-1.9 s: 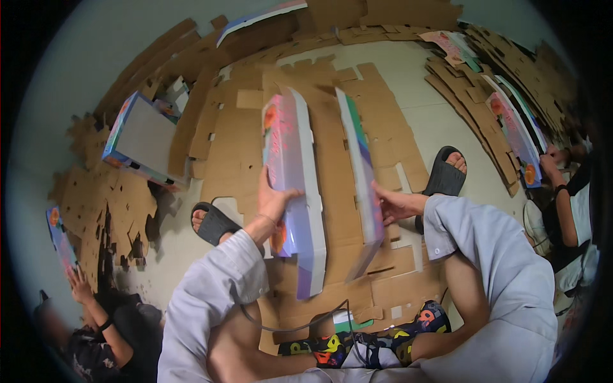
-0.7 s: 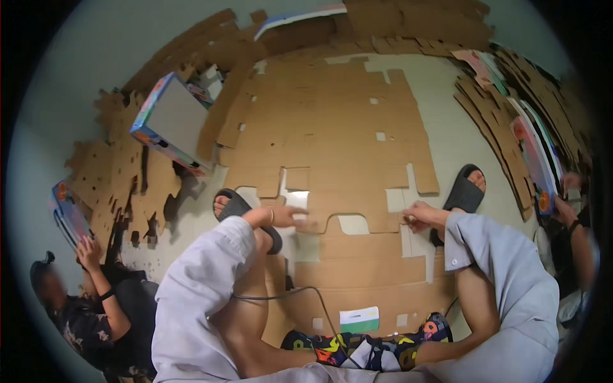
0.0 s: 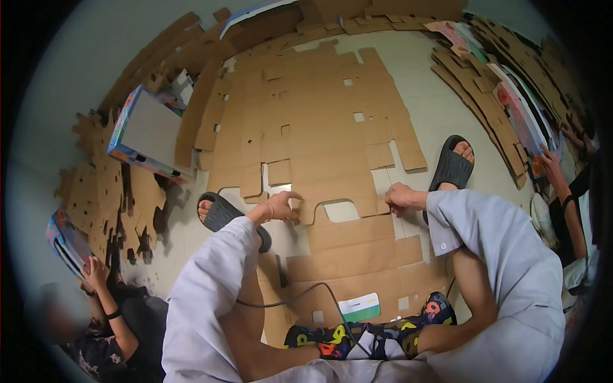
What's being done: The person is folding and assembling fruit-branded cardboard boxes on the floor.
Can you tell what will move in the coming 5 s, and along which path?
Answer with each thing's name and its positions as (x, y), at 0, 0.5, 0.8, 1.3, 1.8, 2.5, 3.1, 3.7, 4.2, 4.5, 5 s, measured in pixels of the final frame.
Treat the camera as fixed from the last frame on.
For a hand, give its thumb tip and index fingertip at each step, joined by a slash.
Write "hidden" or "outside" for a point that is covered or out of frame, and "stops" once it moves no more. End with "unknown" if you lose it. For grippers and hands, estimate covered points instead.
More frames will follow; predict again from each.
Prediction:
cardboard box blank with blue end flap: (321, 120) (321, 119) (317, 120) (315, 125) (314, 113) (330, 121) (333, 128) (331, 133) (328, 114) (322, 116) (323, 116)
left hand: (295, 217)/(299, 201) (277, 209)/(289, 197) (256, 187)/(267, 181) (262, 180)/(268, 170) (262, 165)/(266, 178) (301, 187)/(292, 179) (305, 221)/(304, 198) (304, 219)/(314, 195) (286, 168)/(284, 168) (290, 167)/(288, 175) (299, 181)/(290, 174)
right hand: (387, 203)/(388, 206) (380, 189)/(388, 195) (373, 169)/(376, 176) (352, 171)/(363, 178) (346, 163)/(358, 168) (368, 171)/(371, 164) (373, 220)/(368, 188) (392, 216)/(367, 197) (374, 160)/(384, 159) (382, 164)/(394, 175) (379, 169)/(389, 179)

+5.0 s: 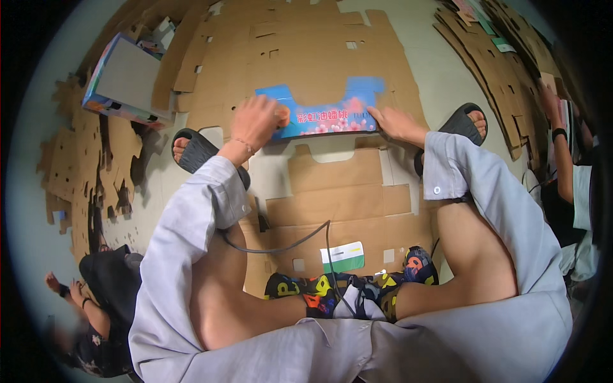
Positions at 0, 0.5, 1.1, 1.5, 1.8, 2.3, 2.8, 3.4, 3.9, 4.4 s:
cardboard box blank with blue end flap: (312, 53) (311, 49) (315, 77) (314, 74) (323, 67) (335, 88) (333, 110) (321, 104) (319, 92) (328, 89)
left hand: (282, 119)/(272, 111) (311, 114)/(312, 95) (247, 140)/(230, 129) (240, 121)/(233, 128) (239, 121)/(233, 123) (269, 104)/(260, 113) (305, 142)/(306, 117) (293, 159)/(309, 120) (285, 151)/(298, 115) (290, 139)/(317, 112)
right hand: (369, 113)/(380, 124) (393, 100)/(391, 100) (419, 112)/(424, 103) (420, 101)/(414, 97) (431, 79)/(429, 77) (413, 101)/(415, 94) (345, 142)/(359, 131) (364, 155)/(350, 108) (366, 141)/(341, 114) (372, 122)/(341, 110)

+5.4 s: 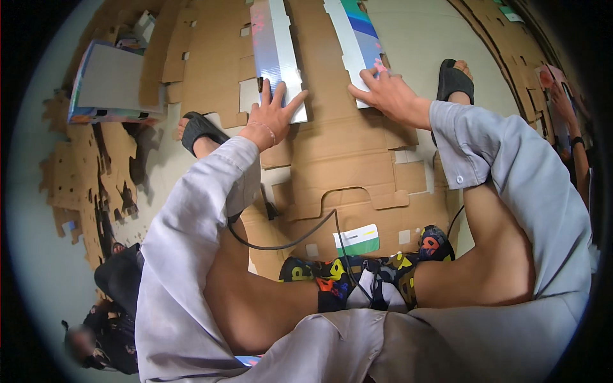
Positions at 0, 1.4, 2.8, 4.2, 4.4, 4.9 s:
cardboard box blank with blue end flap: (321, 62) (318, 62) hidden hidden hidden (93, 195)
left hand: (284, 123)/(305, 92) (238, 91)/(234, 82) outside (146, 127)/(155, 111) unknown
right hand: (387, 97)/(354, 81) (426, 82)/(424, 67) (494, 73)/(493, 71) (449, 65)/(428, 43) (423, 66)/(405, 52) (338, 87)/(348, 58)

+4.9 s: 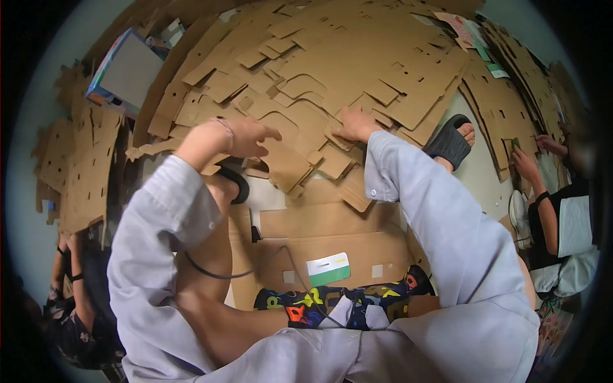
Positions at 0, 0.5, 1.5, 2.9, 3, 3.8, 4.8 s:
cardboard box blank with orange end flap: (378, 57) (372, 52) (353, 113) (342, 131) (342, 135) (346, 154) (346, 157)
left hand: (261, 153)/(277, 138) (257, 154)/(264, 140) (244, 109)/(240, 115) (229, 128)/(229, 132) (231, 130)/(230, 134) (315, 146)/(293, 141) (280, 146)/(294, 165)
right hand: (335, 133)/(347, 109) (335, 116)/(344, 107) (376, 248)/(391, 242) (427, 127)/(420, 118) (424, 128)/(417, 118) (384, 151)/(389, 151) (402, 137)/(403, 147)

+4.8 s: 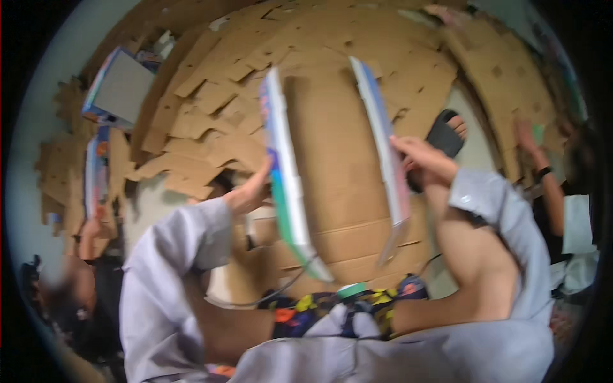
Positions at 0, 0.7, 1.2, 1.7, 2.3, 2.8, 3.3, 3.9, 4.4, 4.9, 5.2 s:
cardboard box blank with orange end flap: (335, 163) (344, 164) (342, 137) (348, 137) (346, 134) (330, 111) (319, 75) (313, 82) (308, 56) (315, 77) (316, 80)
left hand: (269, 156)/(286, 173) (278, 130)/(302, 149) (297, 110)/(302, 132) (275, 92)/(303, 112) (315, 123)/(304, 126) (231, 80)/(259, 84) (268, 111)/(278, 125) (290, 168)/(289, 146) (261, 144)/(268, 145) (259, 145)/(253, 131) (283, 153)/(285, 146)
right hand: (391, 139)/(395, 148) (382, 141)/(379, 152) (393, 138)/(384, 142) (414, 113)/(387, 124) (381, 127)/(385, 136) (444, 98)/(416, 89) (410, 92)/(390, 109) (408, 121)/(406, 127) (385, 63)/(394, 84) (380, 136)/(388, 150) (376, 141)/(383, 138)

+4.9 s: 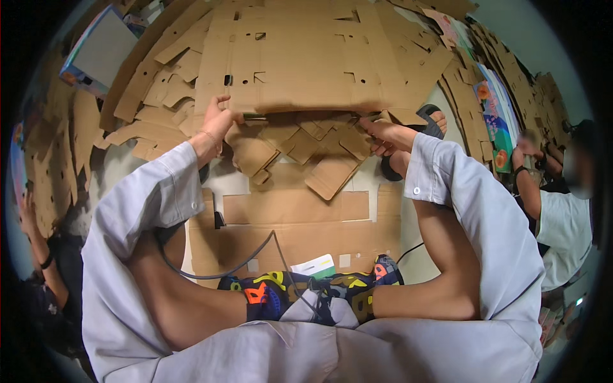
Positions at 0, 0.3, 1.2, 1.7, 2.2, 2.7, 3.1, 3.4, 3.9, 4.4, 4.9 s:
cardboard box blank with orange end flap: (305, 53) (305, 56) (302, 64) (305, 72) (303, 69) (299, 58) (290, 35) (300, 32) (307, 53) (307, 52) (286, 37)
left hand: (236, 115)/(231, 101) (260, 126)/(262, 120) (267, 118)/(255, 127) (258, 136)/(245, 135) (268, 114)/(267, 123) (271, 114)/(266, 131) (268, 97)/(265, 113) (244, 92)/(257, 102) (225, 105)/(256, 103) (280, 112)/(265, 111) (229, 63)/(232, 75)
right hand: (361, 119)/(367, 135) (357, 124)/(362, 123) (362, 115)/(373, 129) (355, 130)/(360, 126) (348, 118)/(350, 125) (348, 117)/(352, 127) (353, 98)/(353, 104) (392, 76)/(381, 76) (384, 109)/(380, 113) (376, 106)/(370, 111) (364, 130)/(366, 139)

